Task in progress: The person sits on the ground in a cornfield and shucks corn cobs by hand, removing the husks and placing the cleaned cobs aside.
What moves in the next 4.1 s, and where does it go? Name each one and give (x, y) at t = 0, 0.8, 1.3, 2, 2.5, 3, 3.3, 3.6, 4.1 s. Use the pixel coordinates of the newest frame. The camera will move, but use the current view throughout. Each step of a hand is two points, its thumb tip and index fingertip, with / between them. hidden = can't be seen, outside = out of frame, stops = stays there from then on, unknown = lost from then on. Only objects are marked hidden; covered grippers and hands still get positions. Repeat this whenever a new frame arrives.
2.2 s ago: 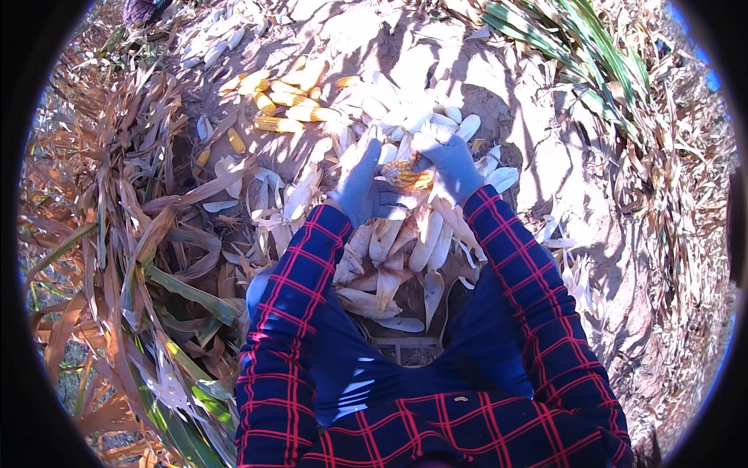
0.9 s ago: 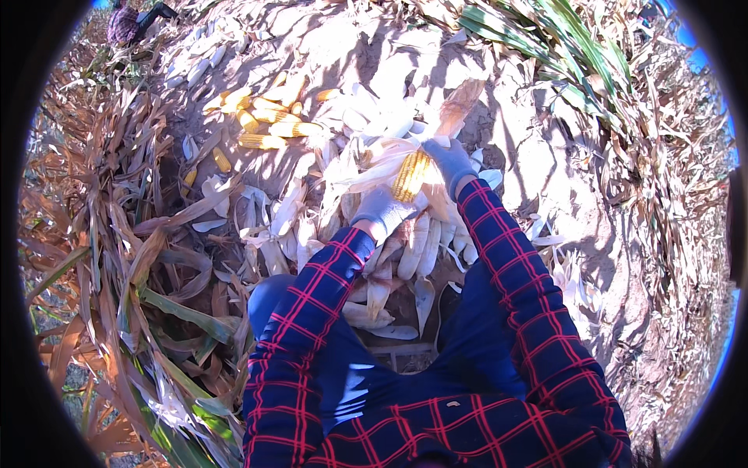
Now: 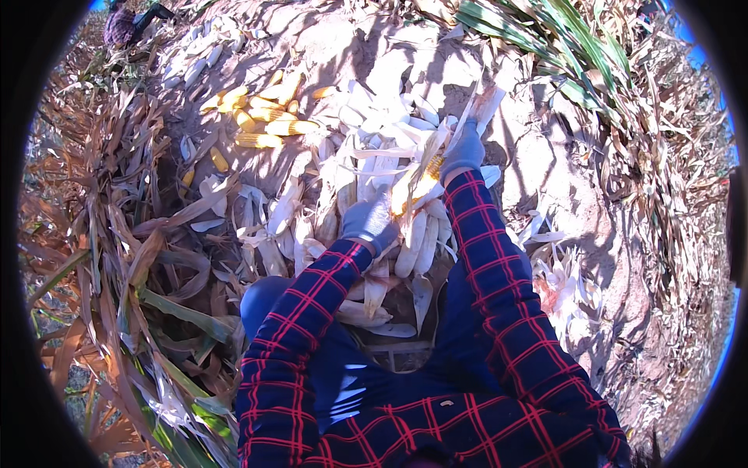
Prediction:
yellow corn cob: (417, 187) (413, 197) (391, 187) (411, 193) (457, 206) (268, 106) stops
large ear of corn: hidden hidden hidden hidden (370, 227) (370, 227) (371, 228) (378, 221) (376, 199)
bunch of pinkish corn husks: (477, 119) (465, 121) (608, 208) hidden hidden hidden hidden hidden hidden
left hand: (394, 219)/(386, 190) (405, 227)/(396, 208) (376, 225)/(365, 202) (407, 228)/(402, 195) (379, 267)/(371, 264) (367, 251)/(351, 241) (377, 242)/(353, 226) (393, 243)/(361, 227) (377, 221)/(367, 212)
right hand: (472, 117)/(454, 124) (465, 108)/(453, 119) (605, 222)/(619, 214) (429, 157)/(426, 155) (450, 183)/(460, 164) (424, 133)/(422, 130) (429, 144)/(430, 138) (450, 150)/(451, 144) (443, 175)/(446, 164)

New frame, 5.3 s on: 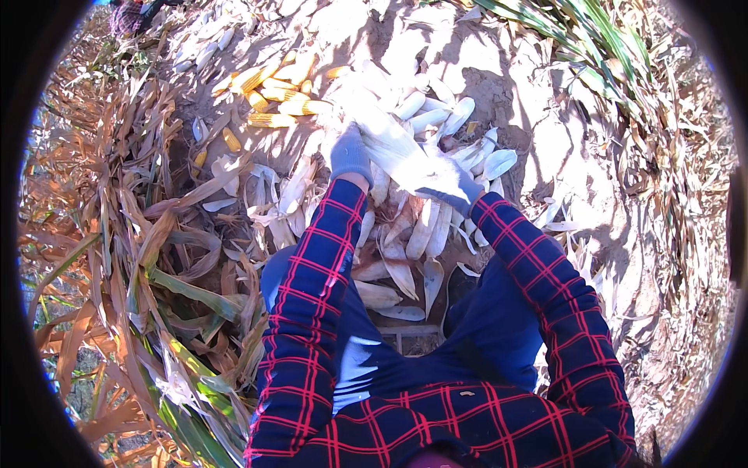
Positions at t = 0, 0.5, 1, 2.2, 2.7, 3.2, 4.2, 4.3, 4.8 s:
large ear of corn: (392, 150) (404, 157) (409, 161) (471, 137) (503, 134) (459, 137) (421, 190) (426, 195) (408, 191)
bunch of cream corn husks: hidden hidden hidden hidden hidden hidden hidden (476, 143) (427, 97)
left hand: (354, 118)/(367, 126) (367, 124)/(370, 125) (393, 135)/(379, 129) (423, 199)/(429, 179) (402, 205)/(405, 205) (450, 163)/(446, 152) (436, 191)/(435, 186) (422, 211)/(414, 196) (423, 186)/(424, 183)
right hand: (414, 189)/(411, 162) (397, 150)/(410, 124) (412, 153)/(401, 131) (493, 88)/(495, 94) (552, 88)/(531, 93) (486, 82)/(466, 90) (497, 73)/(484, 100) (535, 79)/(521, 98) (482, 94)/(482, 95)

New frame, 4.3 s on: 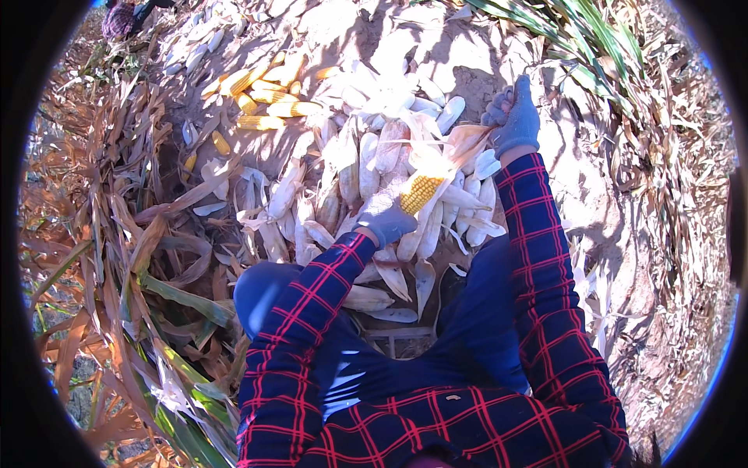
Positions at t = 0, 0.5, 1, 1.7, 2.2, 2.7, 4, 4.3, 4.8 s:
large ear of corn: (414, 198) (395, 194) (408, 198) (416, 194) (422, 194) (389, 203) (409, 191) (414, 196) (423, 204)
bunch of cream corn husks: (465, 143) (414, 97) (432, 97) (456, 83) (437, 89) (583, 130) hidden hidden hidden
bunch of white corn husks: hidden hidden hidden hidden hidden hidden (423, 96) (471, 92) (481, 75)
left hand: (411, 213)/(403, 198) (411, 188)/(413, 185) (429, 205)/(421, 194) (427, 212)/(418, 175) (423, 212)/(419, 170) (410, 217)/(401, 180) (399, 206)/(397, 177) (408, 209)/(399, 183) (442, 219)/(431, 203)
right hand: (525, 77)/(511, 97) (471, 93)/(471, 94) (427, 135)/(435, 112) (442, 99)/(434, 96) (435, 114)/(435, 125) (574, 151)/(587, 154) (436, 130)/(433, 122) (459, 107)/(448, 119) (469, 99)/(459, 107)

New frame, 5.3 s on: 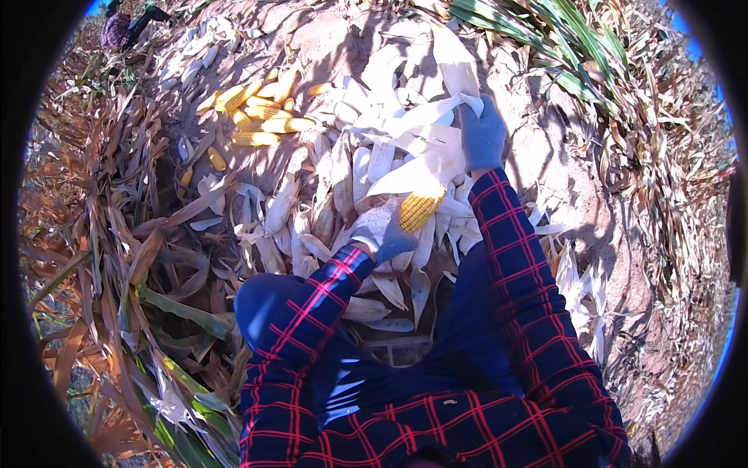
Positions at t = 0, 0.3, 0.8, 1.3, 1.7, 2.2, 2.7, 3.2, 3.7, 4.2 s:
large ear of corn: (413, 216) (394, 204) (398, 200) (416, 206) (401, 227) (235, 94) stops
small ear of corn in pale husk: (472, 236) (472, 236) (472, 236) (472, 236) (472, 236) (472, 236) (472, 227) (461, 169) (406, 176) (428, 172)
bunch of white corn husks: (456, 91) (587, 169) hidden hidden hidden hidden hidden hidden hidden hidden
narrow corn husk strip: hidden (467, 164) (385, 151) (472, 170) (520, 184) hidden hidden hidden hidden hidden
left hand: (414, 235)/(399, 209) (398, 225)/(378, 195) (411, 224)/(398, 194) (428, 219)/(418, 199) (412, 229)/(411, 235) (263, 136)/(274, 137) (310, 134)/(321, 132) (389, 171)/(377, 154) (419, 202)/(406, 176) (417, 199)/(393, 186)
right hand: (463, 103)/(466, 95) (587, 190)/(607, 177) (454, 195)/(455, 153) (470, 110)/(463, 136) (517, 205)/(524, 202) (509, 246)/(510, 245) (468, 222)/(474, 222) (471, 152)/(467, 145) (438, 131)/(431, 137) (424, 154)/(419, 154)

